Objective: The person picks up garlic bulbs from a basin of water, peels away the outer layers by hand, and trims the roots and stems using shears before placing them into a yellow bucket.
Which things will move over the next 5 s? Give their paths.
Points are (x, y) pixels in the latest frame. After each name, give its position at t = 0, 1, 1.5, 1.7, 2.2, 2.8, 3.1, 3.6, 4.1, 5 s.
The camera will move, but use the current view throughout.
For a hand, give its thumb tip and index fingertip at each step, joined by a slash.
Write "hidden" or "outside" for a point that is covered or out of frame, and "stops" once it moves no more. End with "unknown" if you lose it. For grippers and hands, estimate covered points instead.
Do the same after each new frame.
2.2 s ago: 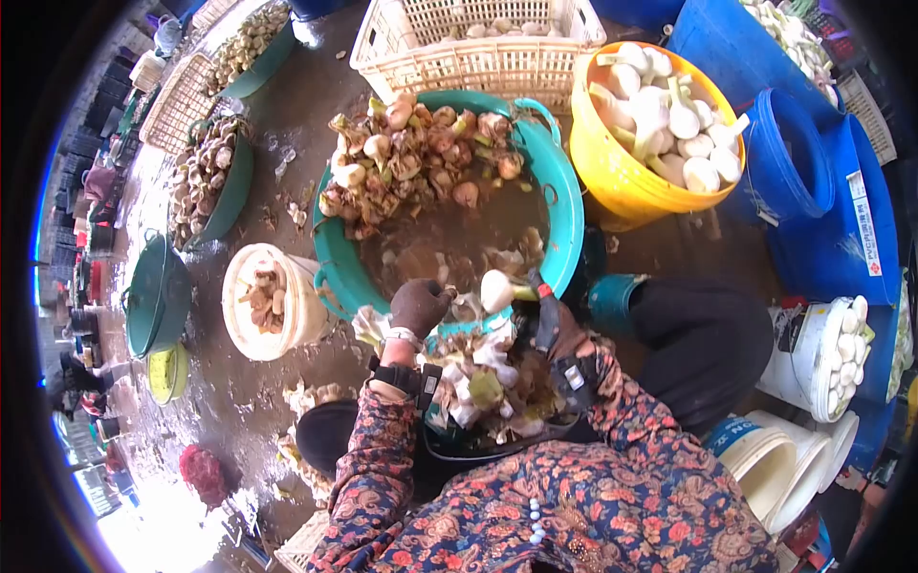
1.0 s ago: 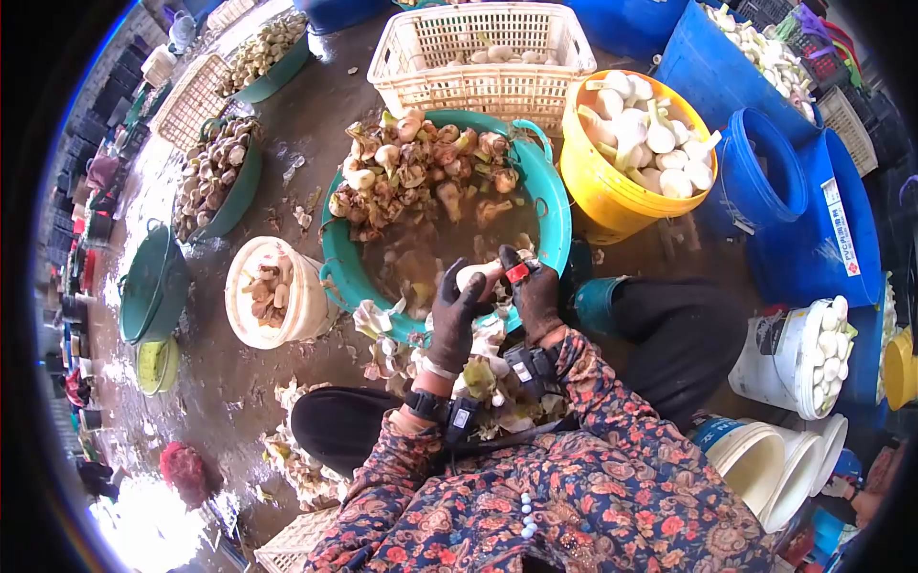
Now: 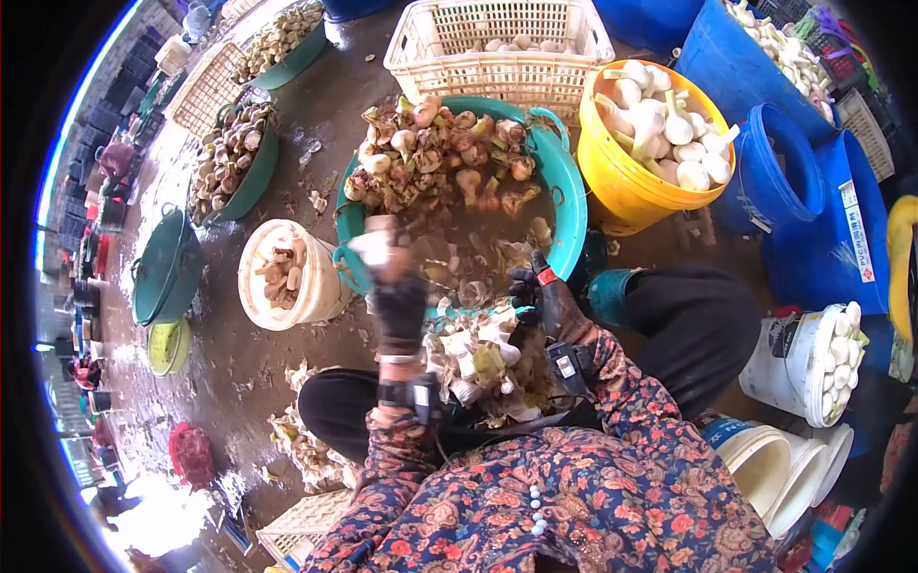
small cutting tool with red band: (545, 276) (540, 269) (545, 270) (533, 277) (528, 295) (539, 273) (551, 264) (555, 272) (666, 141) (523, 274)
garlic bulb: hidden (520, 267) (513, 273) (506, 289) (483, 283) (508, 291) (519, 268) (532, 266) hidden hidden
left hand: (367, 277)/(390, 254) (534, 283)/(521, 249) (511, 286)/(502, 260) (507, 297)/(498, 272) (462, 278)/(476, 271) (474, 325)/(475, 318) (475, 353)/(472, 330) (485, 328)/(489, 318) (513, 223)/(500, 207) (510, 306)/(498, 262)
right hand: (537, 257)/(514, 276) (533, 255)/(541, 269) (539, 252)/(514, 266) (521, 267)/(506, 282) (506, 287)/(493, 265) (527, 259)/(513, 271) (545, 244)/(520, 252) (545, 264)/(526, 266) (671, 125)/(685, 123) (512, 263)/(523, 274)

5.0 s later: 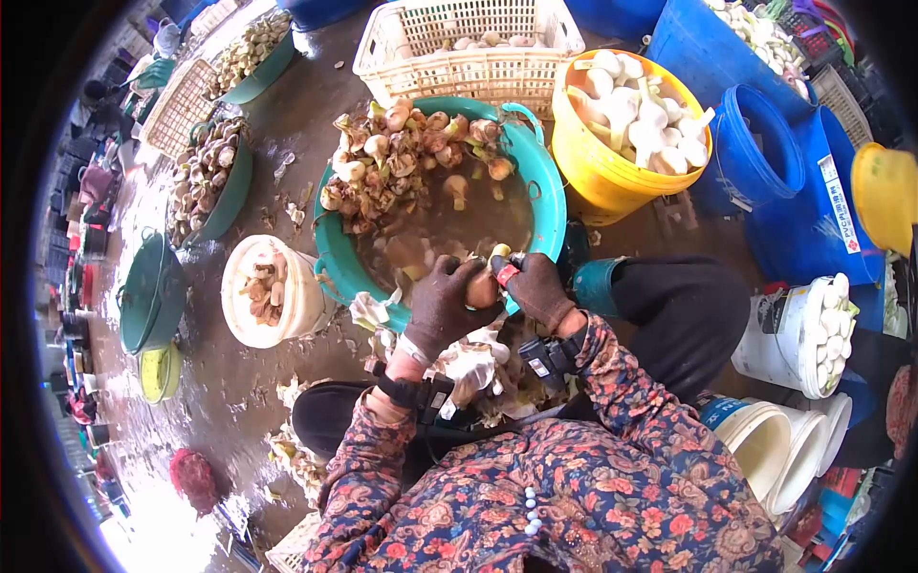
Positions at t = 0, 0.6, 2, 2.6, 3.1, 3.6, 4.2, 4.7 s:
small cutting tool with red band: (506, 272) (515, 288) (558, 264) (506, 313) (524, 295) (520, 279) (511, 294) (539, 254)
garlic bulb: (483, 286) (502, 303) (512, 270) (472, 316) (468, 317) (495, 315) (501, 318) (512, 283)
left hand: (496, 305)/(480, 261) (490, 311)/(466, 265) (423, 387)/(424, 370) (482, 336)/(462, 297) (461, 342)/(470, 313) (484, 367)/(482, 356) (487, 338)/(482, 319) (496, 384)/(488, 379)
right hand: (494, 262)/(506, 272) (498, 271)/(493, 302) (529, 260)/(524, 268) (489, 303)/(492, 308) (499, 280)/(481, 275) (507, 266)/(503, 268) (493, 280)/(507, 285) (523, 247)/(523, 251)

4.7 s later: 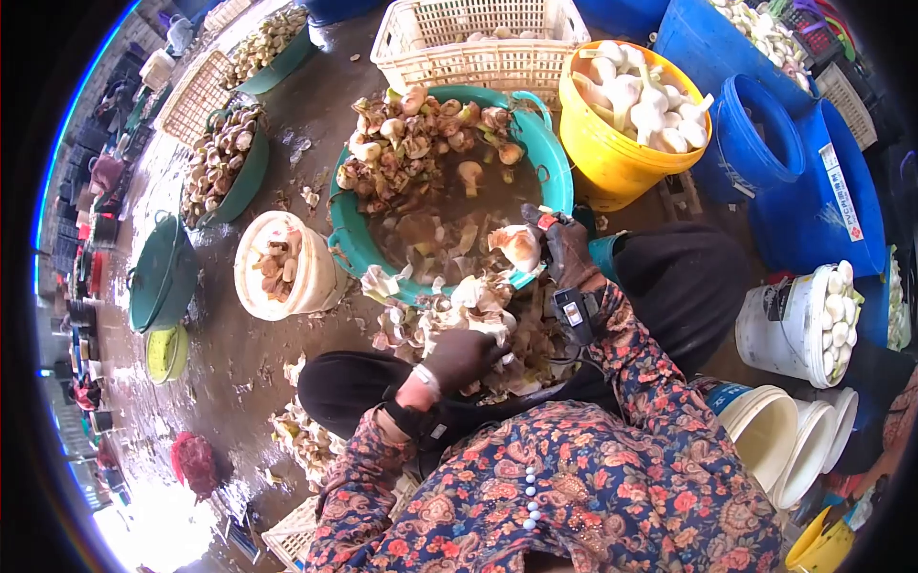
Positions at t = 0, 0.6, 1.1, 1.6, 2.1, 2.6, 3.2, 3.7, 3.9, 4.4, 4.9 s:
small cutting tool with red band: (545, 221) (565, 201) (642, 86) (539, 213) (548, 245) (513, 258) (505, 279) (512, 266) (521, 249) (517, 262) (530, 269)
garlic bulb: (519, 248) (535, 215) (640, 68) hidden hidden hidden hidden hidden hidden hidden hidden
large garlic bulb: (470, 175) (470, 175) (476, 206) (482, 240) (503, 244) (497, 261) (470, 293) (476, 267) (478, 248) (505, 284) (488, 277)
left hand: (502, 349)/(494, 344) (489, 332)/(494, 318) (476, 190)/(483, 168) (488, 251)/(479, 233) (510, 252)/(503, 229) (509, 284)/(493, 242) (477, 286)/(483, 271) (504, 281)/(495, 245) (501, 268)/(488, 240) (496, 290)/(489, 272) (475, 294)/(466, 267)
right hand: (530, 213)/(530, 218) (553, 189)/(556, 197) (639, 76)/(649, 72) (523, 197)/(537, 215) (541, 236)/(546, 251) (509, 243)/(522, 259) (494, 270)/(491, 274) (503, 257)/(501, 267) (509, 235)/(498, 250) (505, 244)/(499, 268) (504, 261)/(489, 242)

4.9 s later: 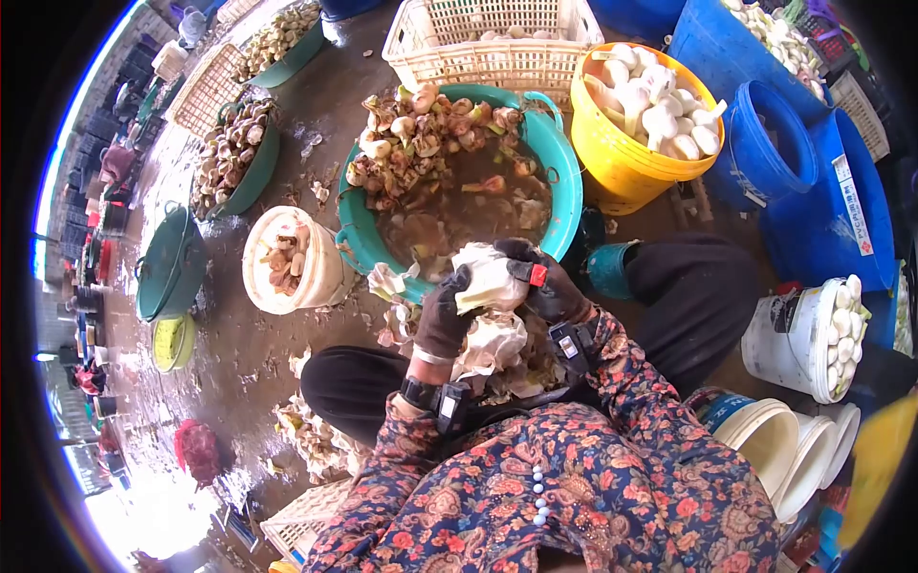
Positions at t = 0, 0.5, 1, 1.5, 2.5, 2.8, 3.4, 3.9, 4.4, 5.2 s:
small cutting tool with red band: (535, 274) (518, 269) (571, 248) (547, 243) (540, 158) (502, 236) (530, 246) (521, 286) (510, 276) (669, 63)
large garlic bulb: (492, 281) (489, 291) (547, 243) (524, 254) hidden hidden hidden hidden hidden hidden
reddish garlic bulb with long stem: (492, 185) (492, 185) (492, 185) (492, 185) (498, 196) (492, 241) (498, 247) (492, 266) (484, 268) hidden
handful of garlic peel: hidden (461, 272) (375, 282) hidden hidden hidden hidden hidden hidden hidden
left hand: (479, 296)/(471, 269) (456, 265)/(457, 256) (378, 280)/(387, 263) (522, 251)/(524, 263) (515, 207)/(506, 197) (503, 257)/(491, 223) (515, 271)/(500, 239) (472, 275)/(476, 260) (462, 267)/(467, 261) (531, 163)/(523, 174)
right hand: (509, 265)/(495, 246) (502, 269)/(499, 266) (561, 234)/(540, 226) (530, 241)/(520, 239) (544, 147)/(557, 151) (498, 234)/(510, 237) (518, 230)/(499, 249) (495, 284)/(485, 263) (504, 263)/(497, 253) (658, 42)/(659, 37)

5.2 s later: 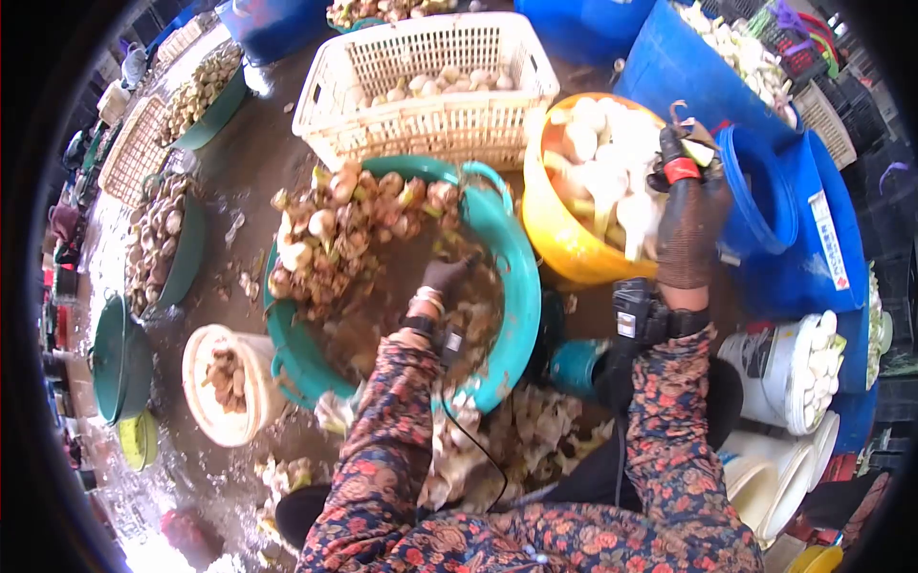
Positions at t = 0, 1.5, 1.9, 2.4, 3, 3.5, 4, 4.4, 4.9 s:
small cutting tool with red band: (680, 168) (502, 406) (477, 435) (457, 455) (501, 358) (559, 67) (451, 363) (467, 419) (476, 416)
garlic bulb: hidden (470, 418) (450, 426) (437, 431) (472, 371) (498, 18) hidden hidden hidden
garlic bulb with green stem: hidden hidden hidden hidden hidden hidden (421, 353) (435, 425) (445, 429)
left hand: (478, 261)/(469, 268) (482, 448)/(454, 403) (440, 428)/(437, 414) (417, 441)/(408, 416) (432, 458)/(408, 424) (315, 257)/(291, 238) (424, 384)/(404, 357) (445, 446)/(426, 414) (455, 445)/(409, 406)
right hand: (669, 136)/(668, 124) (488, 401)/(455, 407) (453, 429)/(444, 419) (451, 444)/(437, 427) (484, 364)/(464, 366) (553, 46)/(548, 43) (438, 355)/(438, 349) (455, 420)/(455, 411) (465, 419)/(472, 392)

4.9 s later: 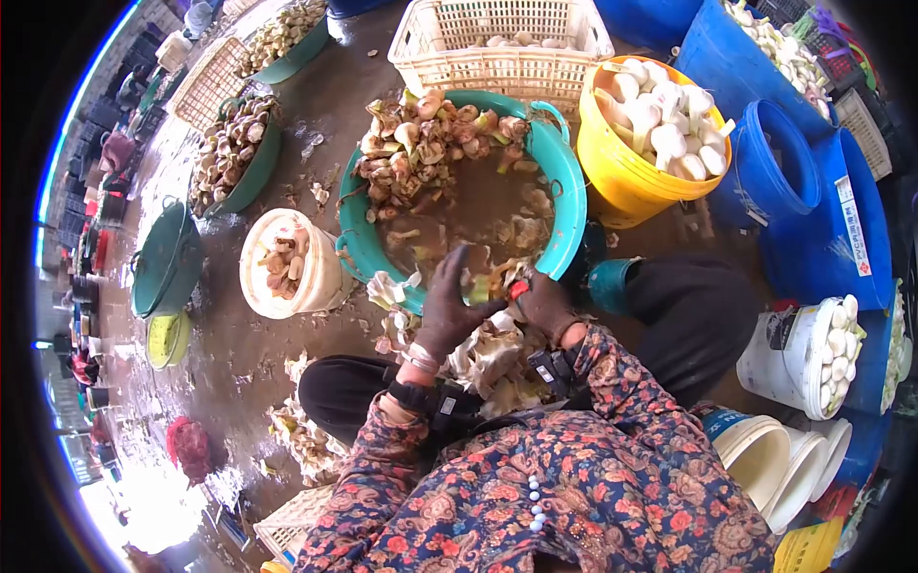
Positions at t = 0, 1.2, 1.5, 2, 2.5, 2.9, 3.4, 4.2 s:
small cutting tool with red band: (518, 289) (529, 262) (553, 243) (523, 198) (519, 176) (525, 164) (480, 224) (495, 268)
garlic bulb with green stem: (491, 288) (485, 280) (511, 252) (479, 208) (468, 206) (504, 176) hidden hidden
garlic bulb: hidden hidden hidden hidden hidden hidden (444, 235) (465, 266)
left hand: (498, 294)/(466, 247) (474, 313)/(476, 308) (435, 386)/(439, 369) (473, 203)/(483, 208) (461, 214)/(461, 210) (449, 274)/(472, 255) (446, 246)/(442, 235) (475, 286)/(469, 265)
right hand: (509, 288)/(518, 270) (521, 249)/(515, 258) (543, 230)/(539, 248) (512, 186)/(504, 200) (508, 158)/(475, 187) (508, 156)/(508, 162) (466, 214)/(482, 230) (478, 256)/(485, 270)

